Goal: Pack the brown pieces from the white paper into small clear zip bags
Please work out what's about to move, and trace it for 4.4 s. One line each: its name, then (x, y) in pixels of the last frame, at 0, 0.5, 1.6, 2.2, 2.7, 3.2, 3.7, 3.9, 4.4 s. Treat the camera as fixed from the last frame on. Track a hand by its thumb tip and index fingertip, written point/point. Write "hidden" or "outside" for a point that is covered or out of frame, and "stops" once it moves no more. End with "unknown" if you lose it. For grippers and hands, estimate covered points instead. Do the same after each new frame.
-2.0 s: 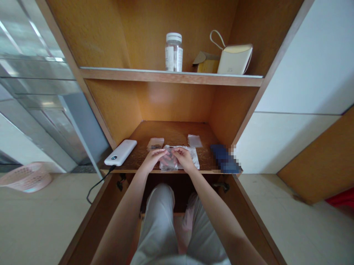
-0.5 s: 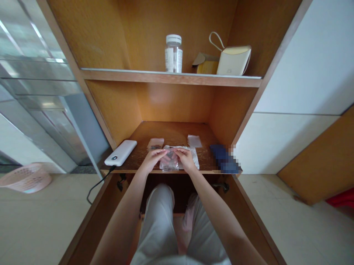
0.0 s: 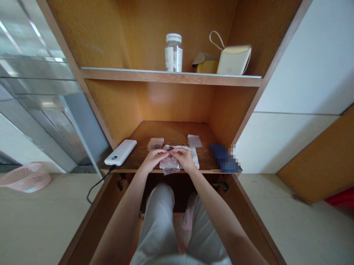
clear zip bag with brown pieces: (170, 163) (169, 164) (173, 154) (173, 148) (156, 143) stops
left hand: (169, 154)/(170, 155) (169, 155)/(170, 156) (164, 149)/(164, 149) (168, 144)/(170, 140) (159, 139)/(156, 134) (157, 143)/(155, 137) (153, 139)/(152, 135) (149, 130)/(148, 128) (162, 144)/(164, 149)
right hand: (171, 153)/(171, 154) (170, 154)/(171, 155) (179, 146)/(177, 148) (180, 145)/(178, 146) (180, 147)/(178, 147) stops

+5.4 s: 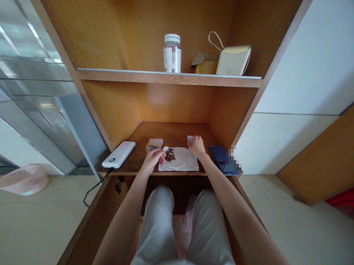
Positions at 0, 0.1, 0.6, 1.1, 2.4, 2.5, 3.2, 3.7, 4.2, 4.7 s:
small clear zip bag: (192, 141) (192, 141) (192, 141) (192, 139) (193, 138) (193, 136) (184, 143) (177, 147) (171, 147) (168, 146)
left hand: (165, 150)/(165, 156) (165, 150)/(165, 156) (165, 151)/(165, 156) (165, 151)/(165, 156) (165, 151)/(165, 156) (165, 150)/(165, 156) (165, 151)/(165, 156) (166, 143)/(169, 147) (171, 142)/(171, 144) (174, 146)/(175, 146)
right hand: (190, 143)/(192, 139) (189, 143)/(192, 139) (189, 144)/(193, 139) (190, 142)/(193, 140) (198, 139)/(196, 140) (198, 136)/(196, 137) (181, 145)/(178, 146) (174, 150)/(171, 151) (176, 148)/(174, 147) (174, 151)/(170, 146)

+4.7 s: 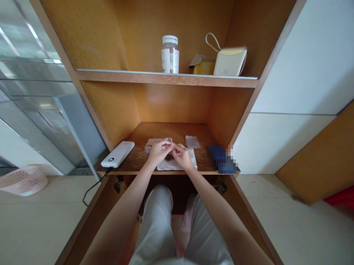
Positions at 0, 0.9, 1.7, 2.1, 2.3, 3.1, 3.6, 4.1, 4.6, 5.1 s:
small clear zip bag: (165, 145) (166, 145) (168, 146) (168, 147) (169, 150) (167, 148) (159, 152) stops
left hand: (172, 146)/(173, 145) (173, 148)/(173, 149) (173, 148)/(174, 149) (168, 147)/(172, 139) (170, 156)/(176, 142) (172, 151)/(170, 142) (163, 157)/(163, 150) (163, 156)/(165, 152) (164, 159)/(164, 152) (163, 160)/(162, 151)
right hand: (172, 151)/(168, 146) (175, 149)/(173, 151) (174, 150)/(170, 149) (169, 152)/(169, 147) (168, 152)/(169, 146) (177, 146)/(179, 146) (177, 149)/(176, 149) (175, 151)/(173, 153) (174, 159)/(172, 159) (174, 159)/(172, 160)

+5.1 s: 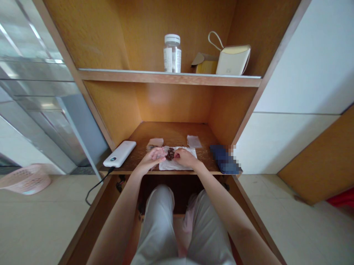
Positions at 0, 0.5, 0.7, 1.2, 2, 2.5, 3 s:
small brown piece: (175, 155) (169, 151) (167, 149) (162, 153) hidden hidden hidden
small brown piece: hidden hidden hidden hidden (171, 151) (163, 151) hidden
right hand: (176, 159)/(174, 159) (170, 149)/(171, 151) (168, 150)/(167, 150) (164, 150)/(162, 151) (173, 154)/(172, 155) (163, 154)/(161, 156) (174, 147)/(171, 148)

